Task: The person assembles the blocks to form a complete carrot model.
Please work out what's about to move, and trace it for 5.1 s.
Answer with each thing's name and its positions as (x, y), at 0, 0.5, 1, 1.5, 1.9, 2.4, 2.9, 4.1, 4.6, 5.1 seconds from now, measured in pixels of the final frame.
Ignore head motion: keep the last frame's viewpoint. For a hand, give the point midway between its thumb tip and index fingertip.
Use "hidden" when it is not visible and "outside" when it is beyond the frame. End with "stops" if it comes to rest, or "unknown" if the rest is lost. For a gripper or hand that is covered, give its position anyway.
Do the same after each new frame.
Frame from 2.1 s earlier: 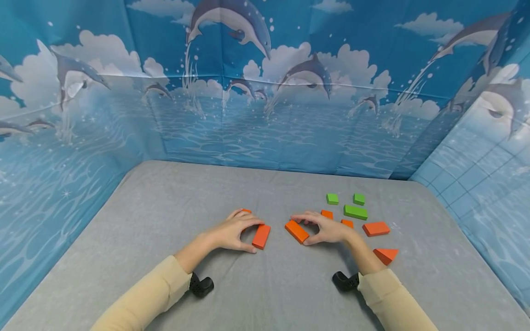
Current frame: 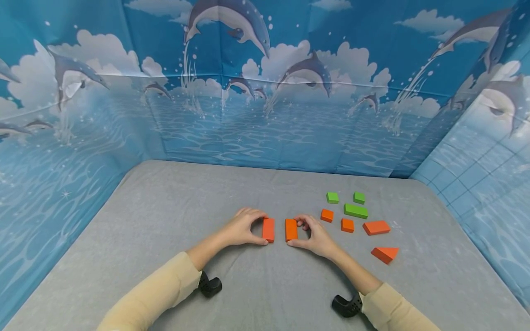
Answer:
coral rectangular block: (268, 230) (278, 229) stops
orange rectangular block: (243, 214) (243, 214) (243, 214) (243, 214) (243, 214) (242, 218) (252, 219) (267, 228) stops
left hand: (277, 230) (286, 229) (287, 230) (280, 224) (252, 218) (249, 218) (259, 220) (274, 229) (274, 224) (273, 223)

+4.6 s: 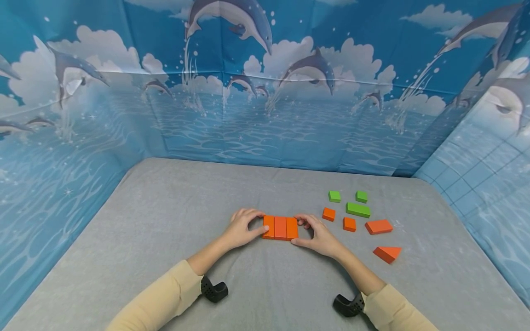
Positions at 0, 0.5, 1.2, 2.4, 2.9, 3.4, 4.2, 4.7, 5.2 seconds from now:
small orange square block: (330, 214) (330, 214) (330, 214) (326, 217) (307, 219) (281, 237) (275, 244) stops
right hand: (302, 229) (302, 228) (340, 209) (335, 216) (316, 220) (289, 238) (282, 244) stops

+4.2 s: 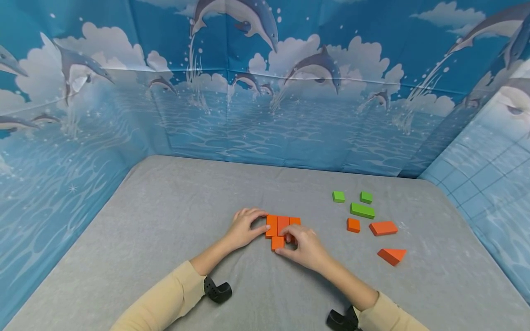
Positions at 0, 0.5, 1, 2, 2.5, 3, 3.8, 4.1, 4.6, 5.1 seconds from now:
small orange square block: (354, 225) (354, 225) (354, 225) (354, 225) (353, 225) (345, 219) (294, 243) stops
right hand: (286, 245) (286, 245) (286, 245) (361, 219) (363, 225) (355, 219) (303, 244) (300, 245) stops

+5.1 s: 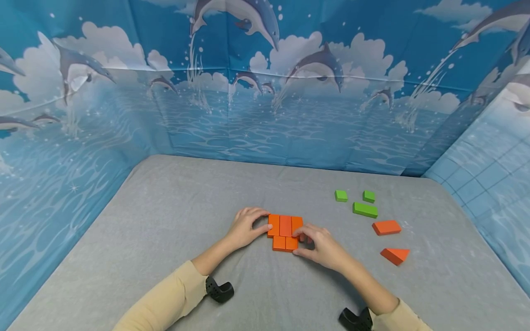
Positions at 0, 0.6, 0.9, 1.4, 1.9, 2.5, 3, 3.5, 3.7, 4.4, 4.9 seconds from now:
coral rectangular block: (387, 227) (387, 227) (387, 227) (387, 227) (387, 226) (377, 216) (327, 226) (297, 244) (290, 252) (287, 257) (286, 257)
right hand: (301, 245) (366, 214) (389, 222) (403, 226) (402, 225) (393, 218) (346, 226) (313, 246) (306, 252) (302, 262) (304, 261)

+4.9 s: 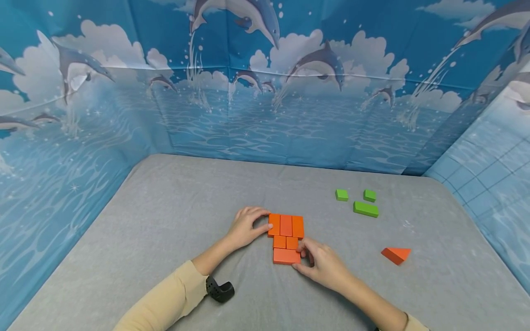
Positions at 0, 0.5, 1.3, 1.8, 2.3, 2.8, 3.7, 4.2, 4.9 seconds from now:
orange triangular block: (397, 255) (397, 255) (397, 255) (397, 255) (396, 255) (376, 247) (294, 261) (286, 265) (286, 266)
right hand: (304, 260) (303, 260) (383, 232) (407, 253) (405, 255) (383, 249) (301, 265) (291, 270) (291, 269)

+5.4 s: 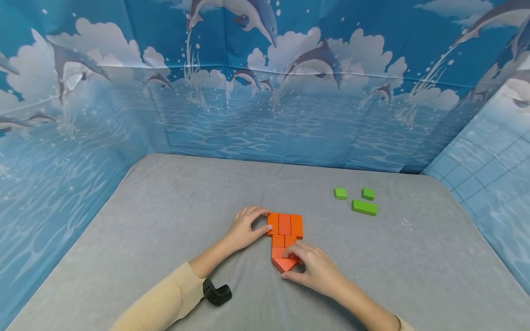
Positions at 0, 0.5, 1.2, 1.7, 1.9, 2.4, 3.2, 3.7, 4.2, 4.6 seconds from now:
long green rectangular block: (364, 208) (364, 208) (364, 208) (364, 208) (364, 208) (364, 207) (323, 197) (289, 203) (285, 204) (285, 206)
left hand: (279, 220) (281, 230) stops
right hand: (291, 268) (290, 268) (328, 223) (374, 205) (376, 207) (378, 208) (339, 199) (305, 204) (299, 205) (299, 205)

